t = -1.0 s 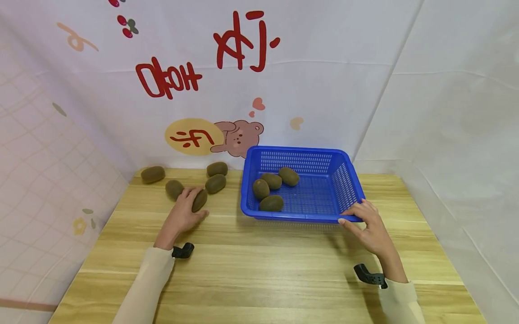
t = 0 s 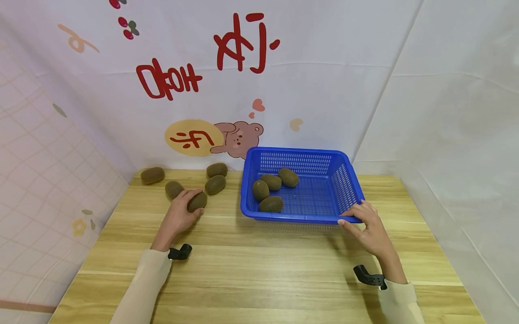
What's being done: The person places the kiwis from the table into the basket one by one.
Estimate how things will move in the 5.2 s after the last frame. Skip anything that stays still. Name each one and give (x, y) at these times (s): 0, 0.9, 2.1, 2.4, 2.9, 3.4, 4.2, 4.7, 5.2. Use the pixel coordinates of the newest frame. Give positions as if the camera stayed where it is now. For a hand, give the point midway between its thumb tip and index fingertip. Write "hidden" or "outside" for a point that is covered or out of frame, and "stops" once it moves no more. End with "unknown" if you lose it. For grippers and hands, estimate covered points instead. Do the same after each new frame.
brown kiwi: (196, 202) (202, 195) (217, 183) (223, 179) (236, 174) (251, 171) (273, 170) (276, 171) (315, 196)
left hand: (202, 200) (206, 194) (223, 180) (229, 177) (243, 172) (258, 169) (280, 170) (284, 170) (276, 166)

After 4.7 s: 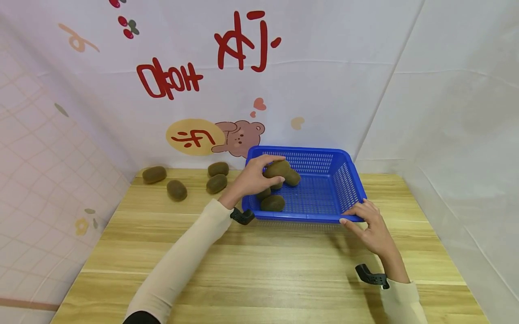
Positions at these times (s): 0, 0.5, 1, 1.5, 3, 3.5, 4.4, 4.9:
brown kiwi: (277, 170) (317, 196) stops
brown kiwi: (177, 190) (177, 190) (177, 190) (177, 190) (177, 190) (178, 189) (184, 186) (189, 182)
left hand: (285, 169) (278, 165) (261, 163) (237, 163) (190, 178) (183, 186) (189, 182) (197, 177)

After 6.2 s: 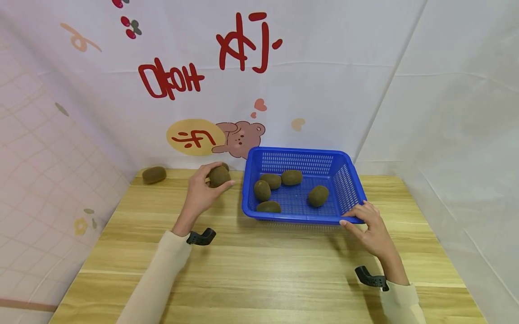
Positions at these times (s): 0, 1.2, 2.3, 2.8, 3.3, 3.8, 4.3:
brown kiwi: (219, 177) (256, 176) (297, 198) stops
left hand: (228, 173) (264, 172) (281, 174) (268, 168) (247, 163) (220, 159) (194, 158)

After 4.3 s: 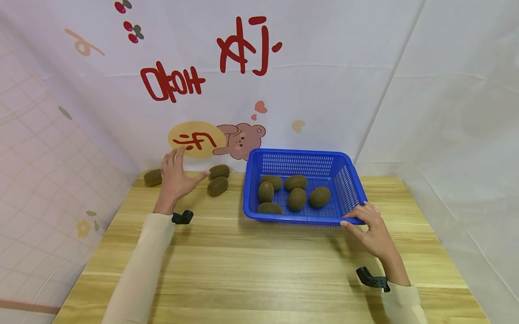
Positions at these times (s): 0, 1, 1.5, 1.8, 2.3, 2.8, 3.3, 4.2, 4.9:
brown kiwi: (155, 177) (155, 177) (156, 175) (157, 176) (157, 177) (159, 178) (163, 181) (184, 179) (199, 177)
left hand: (195, 160) (161, 167) (157, 170) (158, 174) (157, 174) (160, 175) (164, 178) (185, 177) (202, 175)

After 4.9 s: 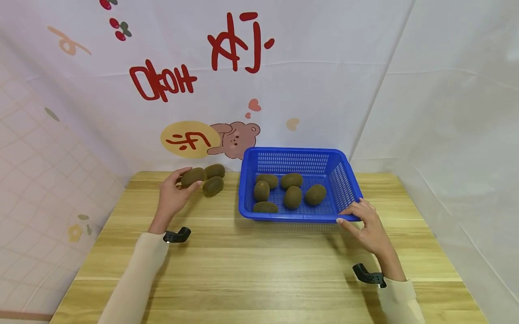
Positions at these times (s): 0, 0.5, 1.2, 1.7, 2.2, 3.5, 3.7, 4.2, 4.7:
brown kiwi: (192, 177) (205, 173) (222, 170) (236, 170) (250, 167) (276, 181) (288, 189) stops
left hand: (196, 175) (208, 172) (225, 170) (241, 169) (255, 166) (278, 172) (275, 169) (259, 162) (241, 161)

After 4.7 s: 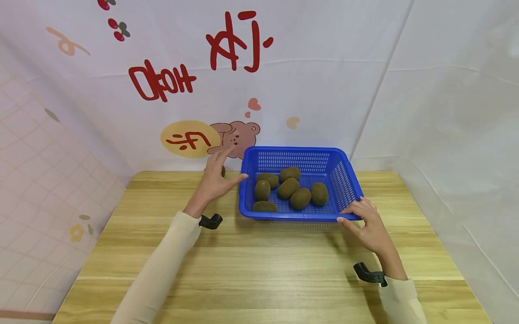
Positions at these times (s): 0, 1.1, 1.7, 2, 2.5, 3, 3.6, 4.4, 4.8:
brown kiwi: (213, 185) (213, 185) (213, 185) (213, 185) (212, 184) (212, 182) (213, 177) (221, 172) (227, 171)
left hand: (241, 161) (214, 178) (214, 184) (213, 185) (212, 184) (212, 181) (214, 177) (223, 171) (229, 171)

